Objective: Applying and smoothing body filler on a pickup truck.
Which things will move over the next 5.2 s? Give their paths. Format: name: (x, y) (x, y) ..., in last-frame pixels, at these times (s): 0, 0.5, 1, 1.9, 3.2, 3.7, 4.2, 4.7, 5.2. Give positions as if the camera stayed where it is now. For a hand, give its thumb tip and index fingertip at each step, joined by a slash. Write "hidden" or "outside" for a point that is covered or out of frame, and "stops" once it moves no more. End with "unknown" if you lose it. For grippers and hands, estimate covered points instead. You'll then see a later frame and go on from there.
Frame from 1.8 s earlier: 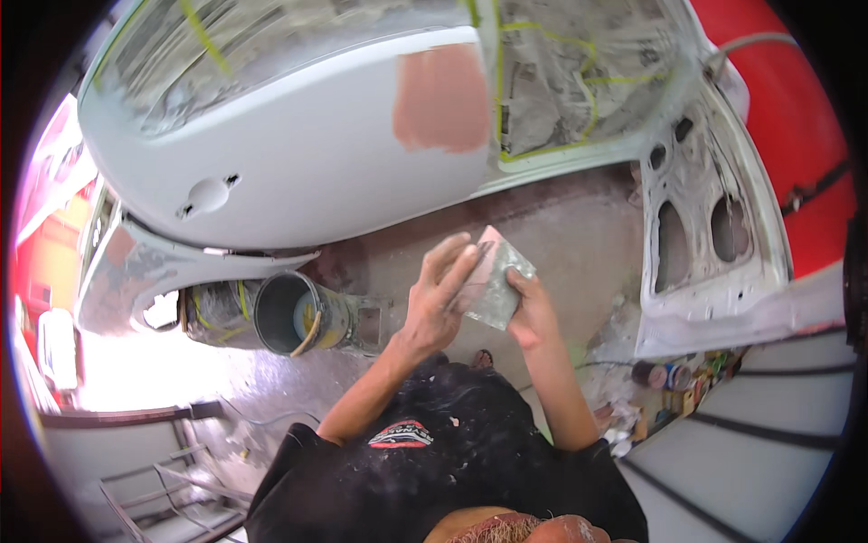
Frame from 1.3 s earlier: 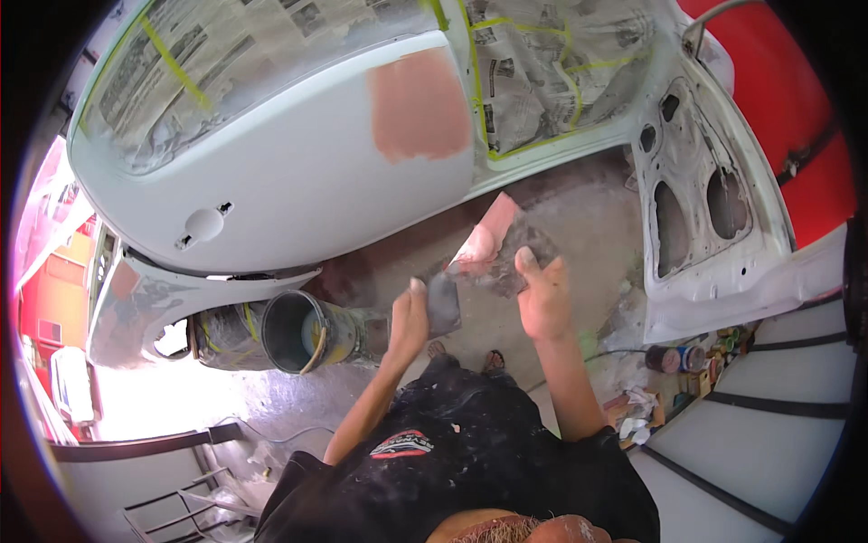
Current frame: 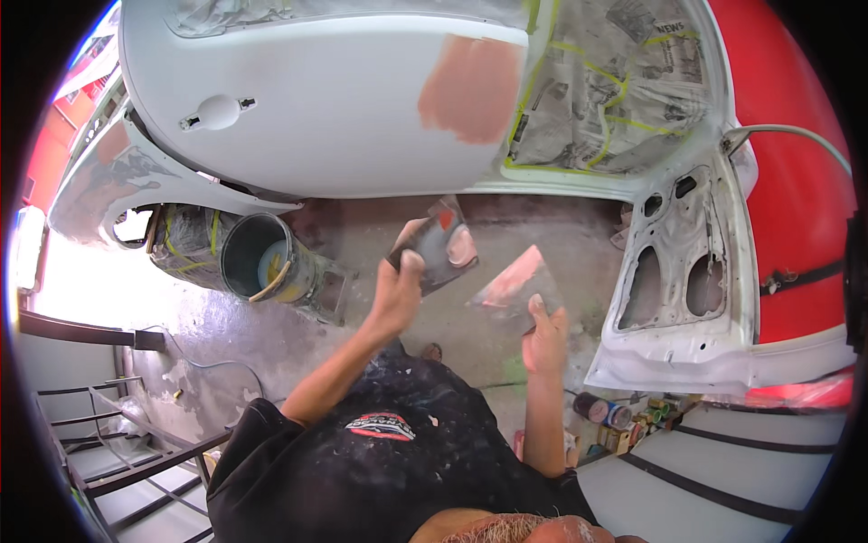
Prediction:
metal mixing plate with filler and red hardener: (437, 247) (437, 292) (420, 260) (373, 201) (359, 195) (363, 199) (358, 208) (373, 236) (379, 221)
metal filler spreader: (518, 291) (525, 274) (506, 282) (453, 272) (373, 239) (373, 228) (444, 243) (412, 248) (377, 221)
left hand: (409, 241)/(422, 226) (436, 282)/(428, 271) (414, 235)/(436, 236) (354, 180)/(384, 187) (354, 181)/(382, 192) (353, 181)/(381, 193) (335, 179)/(368, 189) (374, 254)/(388, 217) (368, 192)/(399, 203)
right hand: (525, 302)/(524, 281) (541, 282)/(532, 260) (511, 317)/(492, 283) (442, 291)/(450, 262) (384, 270)/(352, 243) (381, 256)/(353, 226) (443, 267)/(435, 236) (423, 237)/(425, 225) (373, 241)/(362, 213)

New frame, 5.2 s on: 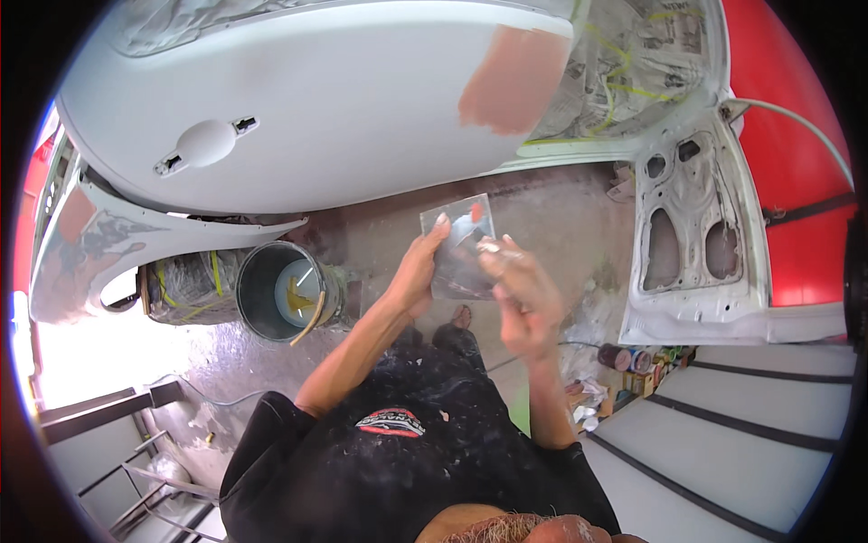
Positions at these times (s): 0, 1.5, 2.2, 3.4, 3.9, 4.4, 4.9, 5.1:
metal mixing plate with filler and red hardener: (458, 248) (475, 271) (480, 267) (447, 225) (446, 235) (484, 257) (447, 238) (453, 243)
metal filler spreader: (499, 269) (519, 307) (500, 268) (489, 276) (479, 277) (499, 257) (484, 247) (495, 273)
left hand: (441, 218)/(473, 224) (464, 234)/(485, 246) (484, 287)/(508, 242) (443, 212)/(460, 211) (434, 206)/(466, 209) (484, 278)/(501, 236) (432, 213)/(460, 224) (442, 216)/(471, 221)
right hand: (494, 289)/(482, 263) (522, 267)/(519, 257) (517, 262)/(500, 242) (513, 301)/(482, 280) (496, 306)/(465, 280) (513, 251)/(502, 233) (492, 280)/(485, 248) (513, 296)/(484, 271)

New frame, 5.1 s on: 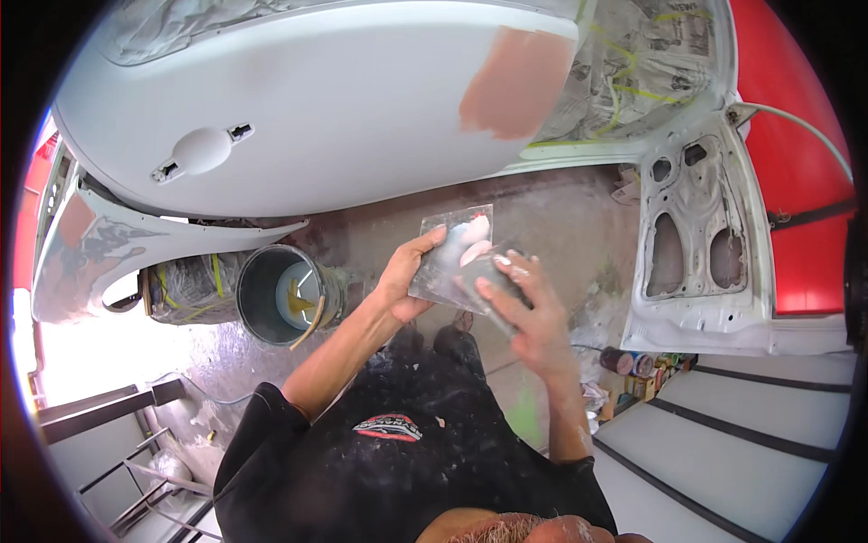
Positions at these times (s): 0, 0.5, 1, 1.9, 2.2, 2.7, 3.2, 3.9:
metal mixing plate with filler and red hardener: (452, 254) (454, 239) (438, 253) (456, 234) (437, 246) (445, 222) (425, 287) (427, 296)
metal filler spreader: (494, 288) (497, 269) (518, 269) (467, 277) (539, 263) (504, 250) (530, 159) (524, 50)
left hand: (441, 226)/(470, 231) (449, 224)/(470, 227) (422, 223)/(457, 227) (444, 220)/(475, 222) (422, 206)/(451, 205) (462, 195)/(472, 200) (420, 272)/(427, 273) (418, 284)/(425, 285)
right hand: (511, 310)/(482, 286) (515, 296)/(484, 268) (532, 290)/(509, 264) (477, 303)/(451, 277) (550, 291)/(525, 264) (505, 281)/(479, 257) (547, 175)/(529, 141) (526, 69)/(501, 35)

